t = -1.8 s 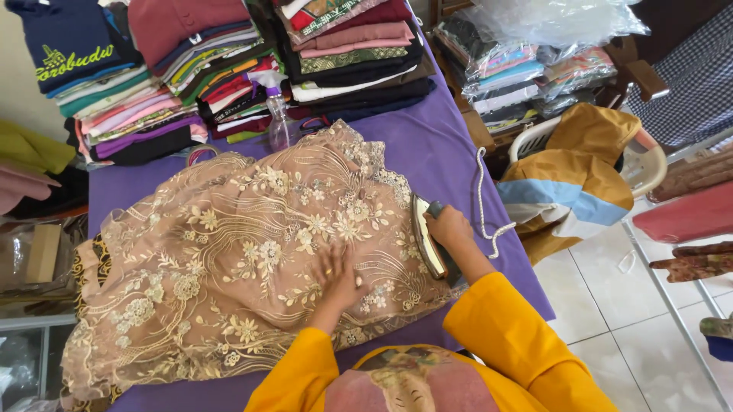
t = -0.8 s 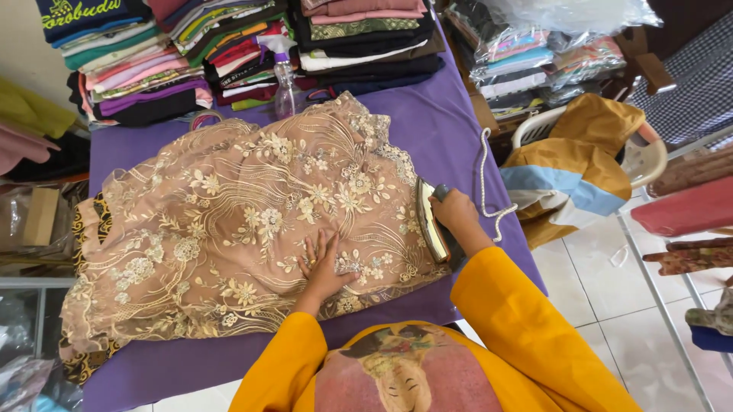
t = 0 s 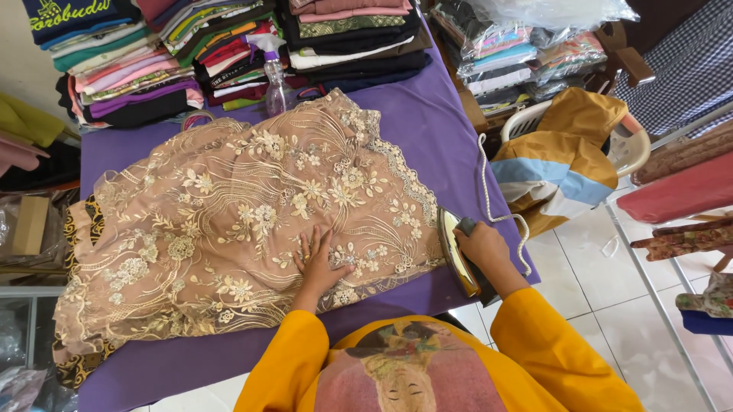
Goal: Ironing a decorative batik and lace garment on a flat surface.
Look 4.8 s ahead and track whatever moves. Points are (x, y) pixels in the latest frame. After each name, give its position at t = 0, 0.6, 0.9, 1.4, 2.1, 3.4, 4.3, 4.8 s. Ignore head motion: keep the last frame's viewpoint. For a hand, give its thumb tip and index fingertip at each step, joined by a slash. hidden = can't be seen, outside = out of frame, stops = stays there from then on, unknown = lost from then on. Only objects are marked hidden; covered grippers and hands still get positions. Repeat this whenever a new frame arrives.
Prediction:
clothes iron with dark handle: (464, 253) (454, 242) (446, 230) (450, 241) (451, 241) (435, 265) (388, 297) (386, 299)
left hand: (355, 271)/(330, 230) (355, 273)/(322, 240) (350, 279)/(311, 253) (343, 291)/(318, 265) (358, 317)/(355, 298) (327, 313)/(339, 307) (274, 341)/(279, 332) (279, 340)/(283, 334)
right hand: (455, 231)/(475, 234) (444, 221)/(463, 221) (437, 207)/(456, 208) (441, 220)/(460, 221) (444, 219)/(464, 220) (428, 268)/(437, 254) (375, 311)/(387, 295) (373, 312)/(381, 292)

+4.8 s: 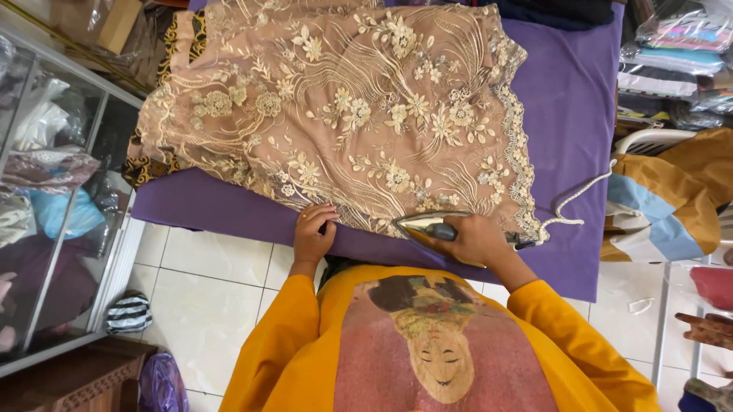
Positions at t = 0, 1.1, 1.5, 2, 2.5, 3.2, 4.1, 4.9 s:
clothes iron with dark handle: (449, 236) (473, 210) (454, 226) (403, 222) (480, 202) (495, 207) (453, 215) (516, 235)
left hand: (330, 219)/(335, 216) (341, 215)/(341, 210) (341, 217)/(343, 215) (343, 227)/(345, 225) (391, 213)/(376, 172) (391, 228)/(372, 175) (394, 232)/(375, 179) (438, 182)/(447, 171)
right hand: (432, 241)/(446, 228) (462, 207)/(478, 198) (446, 233)/(457, 219) (389, 219)/(403, 206) (473, 186)/(494, 186) (489, 197)/(510, 196) (444, 212)/(461, 205) (506, 234)/(523, 236)

